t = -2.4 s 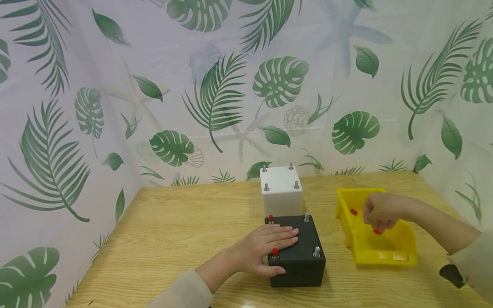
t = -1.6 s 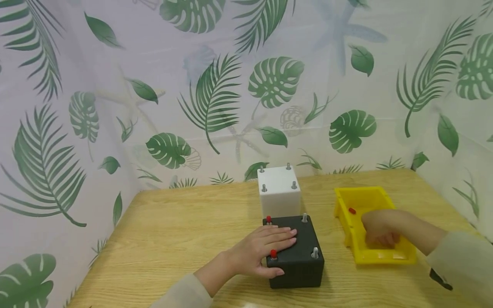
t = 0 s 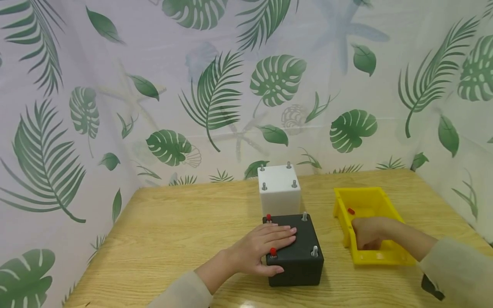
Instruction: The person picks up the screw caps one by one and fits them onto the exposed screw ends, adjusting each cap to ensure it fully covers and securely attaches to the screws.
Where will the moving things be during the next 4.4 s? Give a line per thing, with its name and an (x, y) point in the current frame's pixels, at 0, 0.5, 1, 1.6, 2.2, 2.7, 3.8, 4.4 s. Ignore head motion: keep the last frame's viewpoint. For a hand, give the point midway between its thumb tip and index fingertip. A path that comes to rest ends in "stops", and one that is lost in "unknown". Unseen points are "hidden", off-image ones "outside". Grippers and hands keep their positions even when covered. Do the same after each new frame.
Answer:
red screw cap: hidden hidden hidden hidden hidden (363, 229) (348, 218) (332, 213)
right hand: (356, 239) (357, 240) (359, 237) (358, 237) (360, 230) (358, 221) (344, 211) (330, 206)

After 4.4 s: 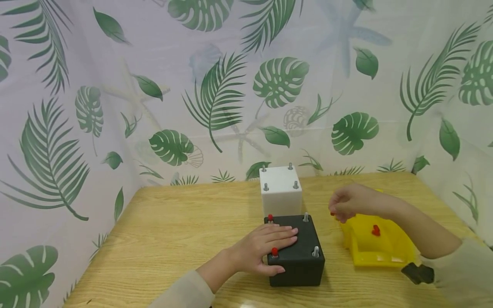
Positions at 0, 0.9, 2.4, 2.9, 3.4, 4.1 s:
red screw cap: (333, 214) (312, 211) (306, 215) stops
right hand: (331, 207) (313, 204) (307, 208) (306, 210) (309, 208) (323, 207)

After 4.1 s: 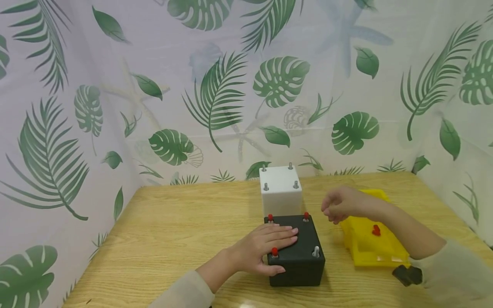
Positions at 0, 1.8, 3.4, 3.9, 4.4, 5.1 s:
right hand: (324, 207) (352, 210) (350, 224) unknown

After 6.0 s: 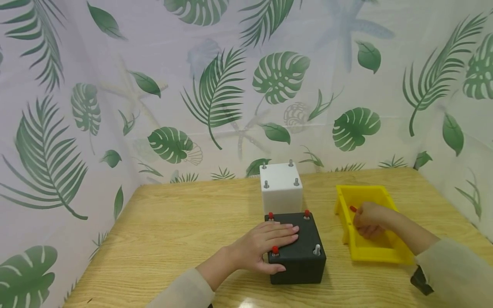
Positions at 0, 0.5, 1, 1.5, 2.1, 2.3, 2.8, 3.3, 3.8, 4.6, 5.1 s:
red screw cap: hidden (358, 224) (359, 220) (359, 217) (354, 220) (349, 225) (336, 237) (322, 241) (317, 244) stops
right hand: (354, 219) (356, 216) (356, 212) (355, 210) (349, 212) (345, 218) (332, 228) (321, 231) (318, 235) (317, 237) (315, 240)

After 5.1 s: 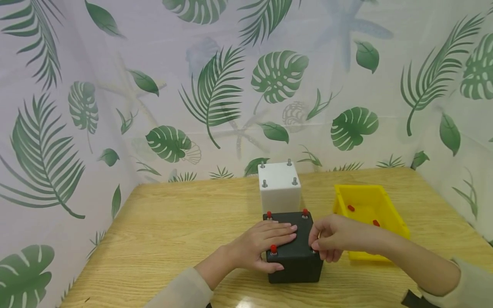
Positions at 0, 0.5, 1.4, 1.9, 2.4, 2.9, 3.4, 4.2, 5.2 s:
black box with four screws: (294, 246) (294, 246) (294, 246) (294, 246) (294, 246) (294, 247) (294, 246) (253, 245) (210, 240)
red screw cap: (305, 212) (305, 212) (305, 212) (305, 212) (305, 212) (305, 212) (305, 212) (267, 211) (225, 208)
red screw cap: (315, 247) (316, 248) (316, 246) (316, 246) (316, 246) (316, 247) (316, 246) (272, 244) (223, 240)
left hand: (294, 243) (291, 246) (273, 238) (262, 214) (263, 218) (272, 222) (272, 225) (240, 223) (203, 220)
right hand: (313, 239) (314, 234) (317, 227) (315, 223) (314, 219) (313, 222) (311, 223) (278, 222) (238, 218)

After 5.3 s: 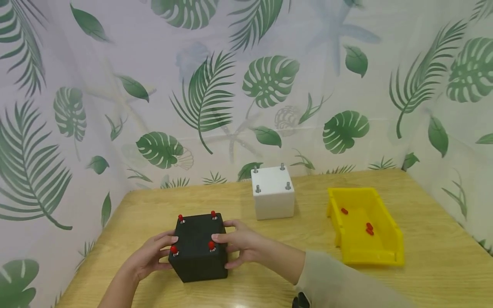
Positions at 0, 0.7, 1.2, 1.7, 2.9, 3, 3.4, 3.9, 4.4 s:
black box with four screws: (199, 246) (169, 248) (150, 249) (139, 250) stops
red screw cap: (213, 213) (183, 214) (163, 215) (153, 216) stops
red screw cap: (212, 245) (179, 245) (157, 246) (146, 246) stops
left hand: (192, 227) (166, 229) (147, 234) (137, 237) (133, 272) (135, 272) (146, 261) (167, 252) (184, 242)
right hand: (227, 224) (201, 224) (182, 224) (173, 226) (186, 235) (188, 235) (207, 227) (223, 222) (243, 216)

